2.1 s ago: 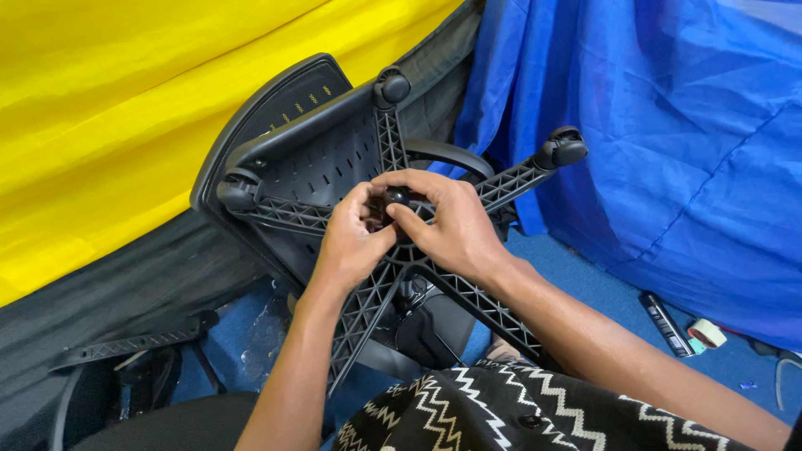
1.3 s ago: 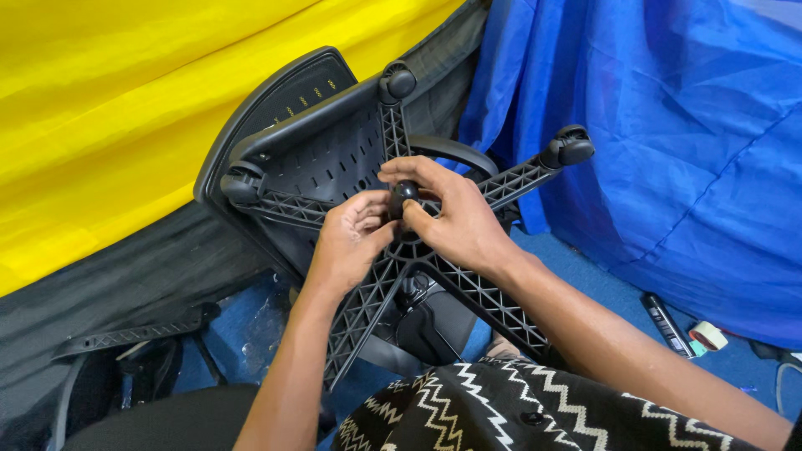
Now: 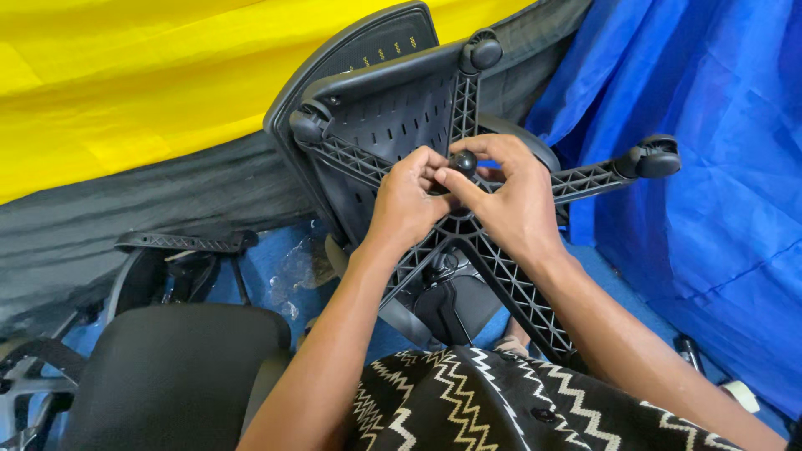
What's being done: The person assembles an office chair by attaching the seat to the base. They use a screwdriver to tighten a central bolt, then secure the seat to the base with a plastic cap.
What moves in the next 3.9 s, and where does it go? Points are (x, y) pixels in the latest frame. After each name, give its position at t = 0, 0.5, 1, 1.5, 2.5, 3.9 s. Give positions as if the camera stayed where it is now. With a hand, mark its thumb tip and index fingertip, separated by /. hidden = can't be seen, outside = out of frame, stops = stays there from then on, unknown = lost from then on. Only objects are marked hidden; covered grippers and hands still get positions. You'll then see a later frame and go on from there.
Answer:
left hand: (460, 198)/(448, 174) (449, 205)/(462, 186) (454, 190)/(455, 165) (458, 193)/(459, 162) (458, 211)/(460, 197) (432, 203)/(442, 187)
right hand: (449, 176)/(458, 150) (460, 181)/(437, 142) (458, 168)/(450, 140) (466, 166)/(451, 143) (452, 183)/(436, 150) (443, 175)/(452, 150)

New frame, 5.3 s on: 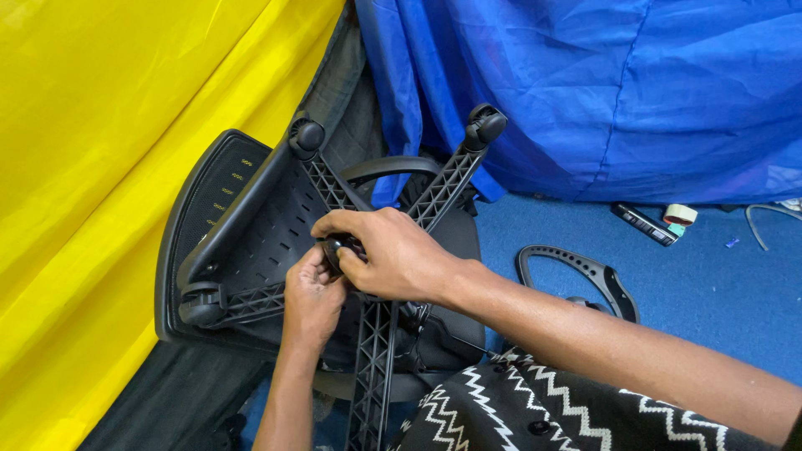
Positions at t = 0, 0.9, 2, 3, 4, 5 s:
black round-handled screwdriver: (338, 249) (333, 250) (333, 265) (331, 262) (353, 243) (359, 233)
left hand: (356, 268)/(352, 243) (354, 261)/(351, 238) (356, 286)/(355, 255) (366, 263)/(353, 239) (371, 272)/(375, 252) (368, 266)/(370, 244)
right hand: (337, 256)/(319, 232) (328, 250)/(311, 234) (334, 269)/(308, 245) (335, 255)/(314, 234) (343, 252)/(319, 204) (344, 252)/(348, 207)

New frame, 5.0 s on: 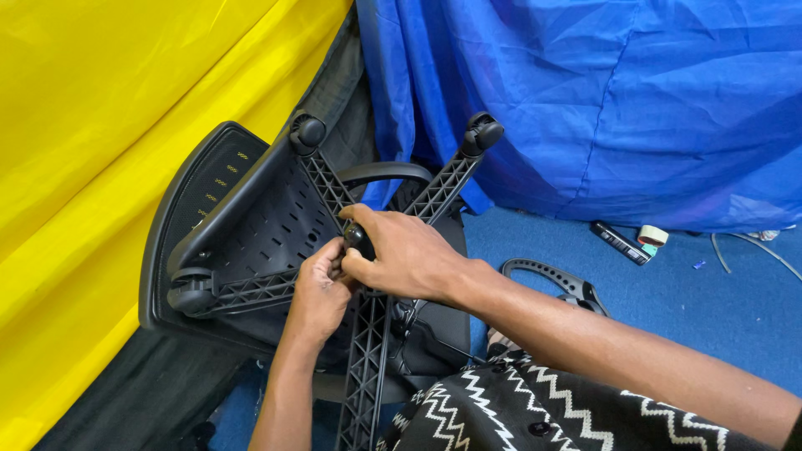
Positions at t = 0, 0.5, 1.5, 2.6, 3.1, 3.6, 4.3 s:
black round-handled screwdriver: (356, 239) (355, 241) (358, 238) (384, 221) (381, 235) (381, 232) (366, 226)
left hand: (361, 273)/(364, 252) (361, 272)/(365, 249) (378, 259)/(370, 237) (398, 237)/(372, 228) (399, 236)/(371, 240) (391, 235)/(373, 227) (376, 249)/(366, 210)
right hand: (344, 255)/(348, 213) (346, 249)/(346, 222) (346, 243)/(348, 214) (383, 228)/(370, 199) (398, 220)/(378, 208) (400, 215)/(372, 207) (370, 226)/(356, 205)

